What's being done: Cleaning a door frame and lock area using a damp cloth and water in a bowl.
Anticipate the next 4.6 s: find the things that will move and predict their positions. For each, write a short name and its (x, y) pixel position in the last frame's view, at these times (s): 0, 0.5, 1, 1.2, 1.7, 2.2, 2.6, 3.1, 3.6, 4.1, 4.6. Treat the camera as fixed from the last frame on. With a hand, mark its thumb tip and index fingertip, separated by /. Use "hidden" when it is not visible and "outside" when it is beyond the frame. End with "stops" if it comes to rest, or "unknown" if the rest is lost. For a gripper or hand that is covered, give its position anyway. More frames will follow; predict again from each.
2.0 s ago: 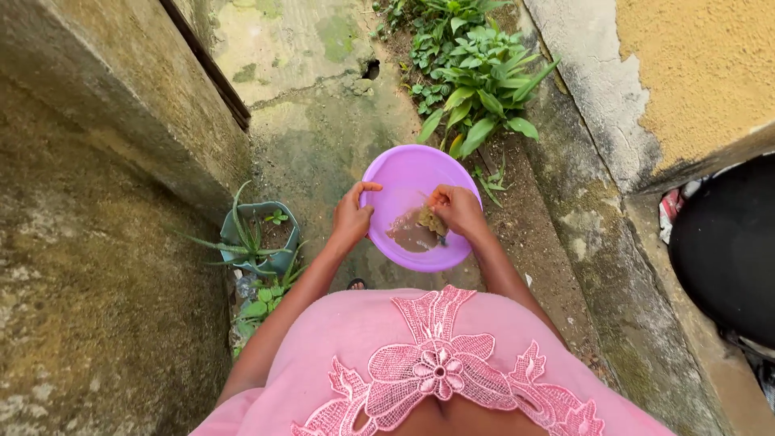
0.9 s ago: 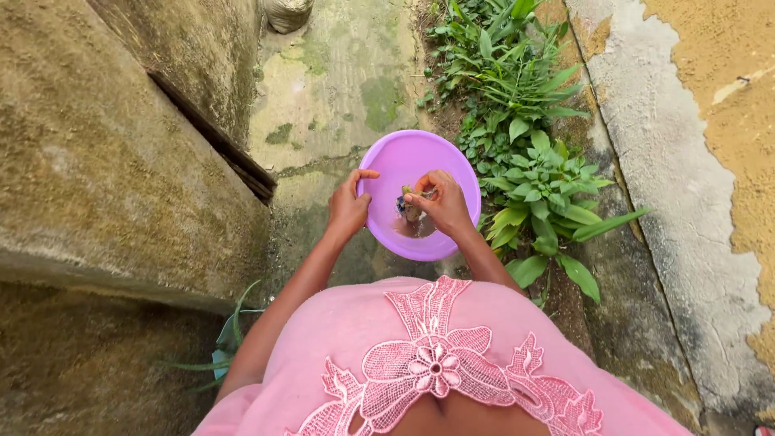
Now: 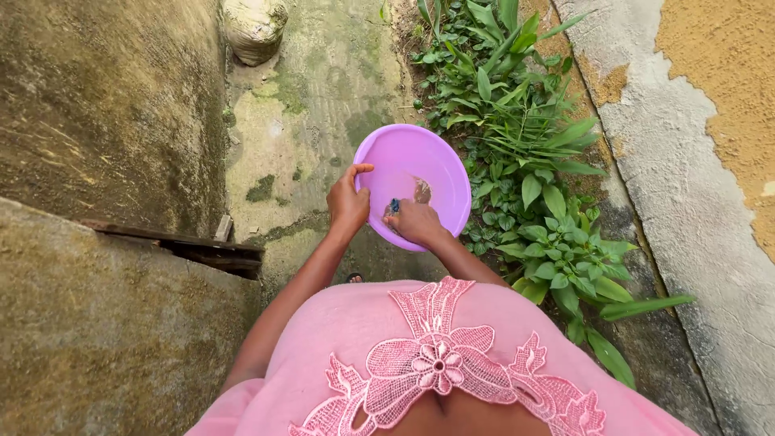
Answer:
purple plastic bowl: (411, 187) (351, 107) (344, 41) (353, 7) outside outside outside outside outside outside outside
olive and blue cloth: (394, 210) (354, 111) (342, 33) (345, 0) outside outside outside outside outside outside outside
left hand: (362, 189)/(367, 167) (299, 114)/(305, 95) (298, 44)/(301, 28) (310, 10)/outside outside outside outside outside outside outside outside
right hand: (386, 217)/(409, 211) (350, 92)/(343, 95) (328, 24)/(330, 35) outside/(348, 10) outside outside outside outside outside outside outside

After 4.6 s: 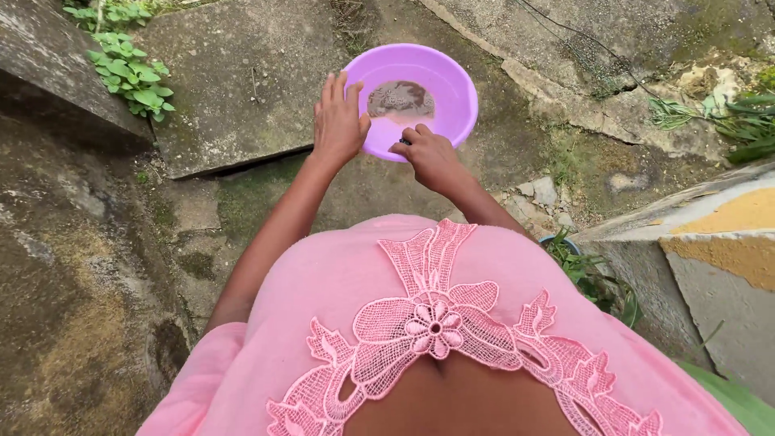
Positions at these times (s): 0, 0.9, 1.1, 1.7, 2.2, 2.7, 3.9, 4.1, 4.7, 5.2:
purple plastic bowl: (409, 103) outside outside (452, 2) (514, 145) (546, 303) outside outside outside outside
olive and blue cloth: (406, 140) outside outside (438, 2) (523, 103) (559, 275) outside outside outside outside
left hand: (366, 120)/(366, 96) (366, 32)/(380, 33) (356, 24)/(370, 22) (402, 17)/outside (494, 87)/(524, 87) (544, 232)/(564, 248) outside outside outside outside
right hand: (417, 161)/(393, 154) outside outside (422, 10)/(432, 2) (526, 86)/(534, 103) (554, 276)/(575, 270) outside outside outside outside

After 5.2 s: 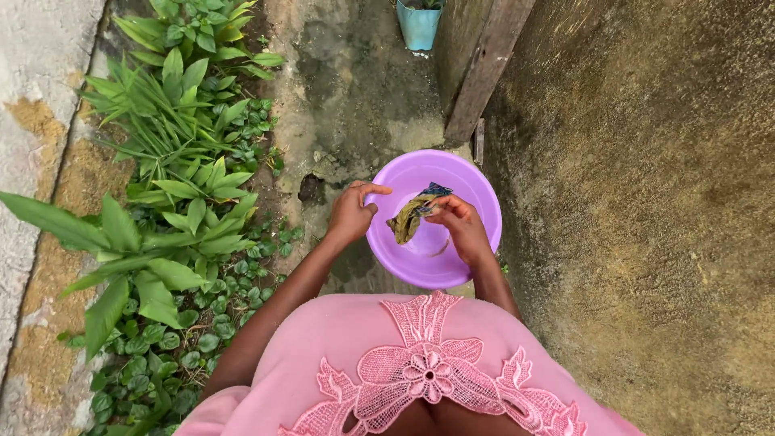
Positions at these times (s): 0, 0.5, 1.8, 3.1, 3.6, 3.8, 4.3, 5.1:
purple plastic bowl: (434, 219) (437, 151) outside outside outside outside outside outside
olive and blue cloth: (415, 212) (421, 151) outside outside outside outside outside outside
left hand: (371, 209)/(387, 191) (384, 140)/(399, 125) outside outside outside outside outside outside
right hand: (439, 207)/(433, 202) (428, 144)/(430, 141) outside outside outside outside outside outside

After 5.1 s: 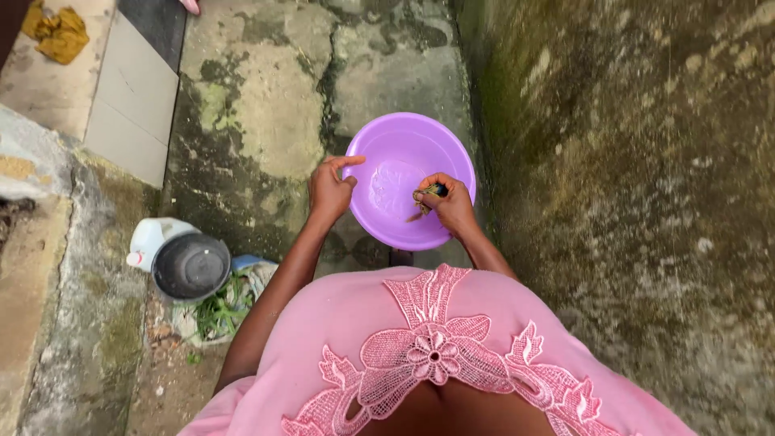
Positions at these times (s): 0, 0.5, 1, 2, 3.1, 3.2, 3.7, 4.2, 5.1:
purple plastic bowl: (408, 180) (429, 70) (428, 5) outside outside outside outside outside outside
olive and blue cloth: (429, 197) (433, 86) (426, 13) outside outside outside outside outside outside
left hand: (353, 180)/(361, 158) (377, 69)/(385, 48) outside outside outside outside outside outside outside
right hand: (417, 196)/(421, 190) (433, 89)/(433, 71) (424, 5)/(429, 14) outside outside outside outside outside outside

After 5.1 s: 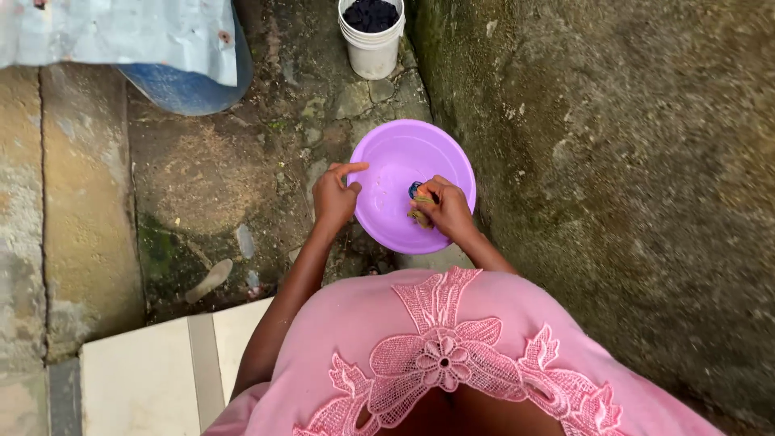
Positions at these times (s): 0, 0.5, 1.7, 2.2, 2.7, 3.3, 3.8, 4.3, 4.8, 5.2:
purple plastic bowl: (412, 187) (394, 96) outside outside outside (360, 18) (360, 23) (361, 32) outside outside
olive and blue cloth: (421, 202) (408, 158) (368, 42) stops
left hand: (356, 187)/(365, 165) (343, 99)/(350, 78) outside outside outside (339, 11)/(339, 12) (339, 10)/(335, 14) (343, 17)/(335, 22) outside outside
right hand: (412, 202)/(422, 198) (404, 113)/(410, 107) outside outside outside (380, 4)/(383, 6) (381, 18)/(383, 15) (382, 26)/(383, 22) outside outside

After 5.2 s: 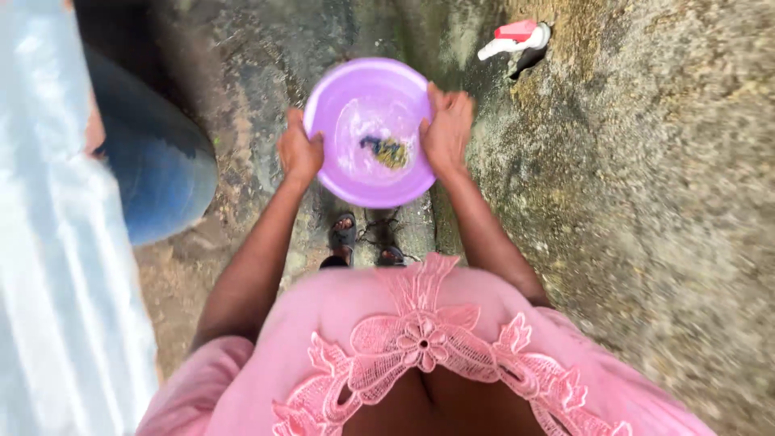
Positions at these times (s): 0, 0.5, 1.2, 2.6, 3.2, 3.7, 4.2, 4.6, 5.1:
purple plastic bowl: (373, 132) (358, 107) (311, 168) outside outside outside outside outside outside
olive and blue cloth: (386, 151) (344, 109) (302, 108) (190, 395) outside outside outside outside outside
left hand: (319, 135)/(303, 118) (280, 110)/(258, 91) (247, 210)/(220, 211) outside outside outside outside outside outside
right hand: (424, 130)/(433, 87) (325, 133)/(321, 118) (311, 169)/(290, 167) outside outside outside outside outside outside

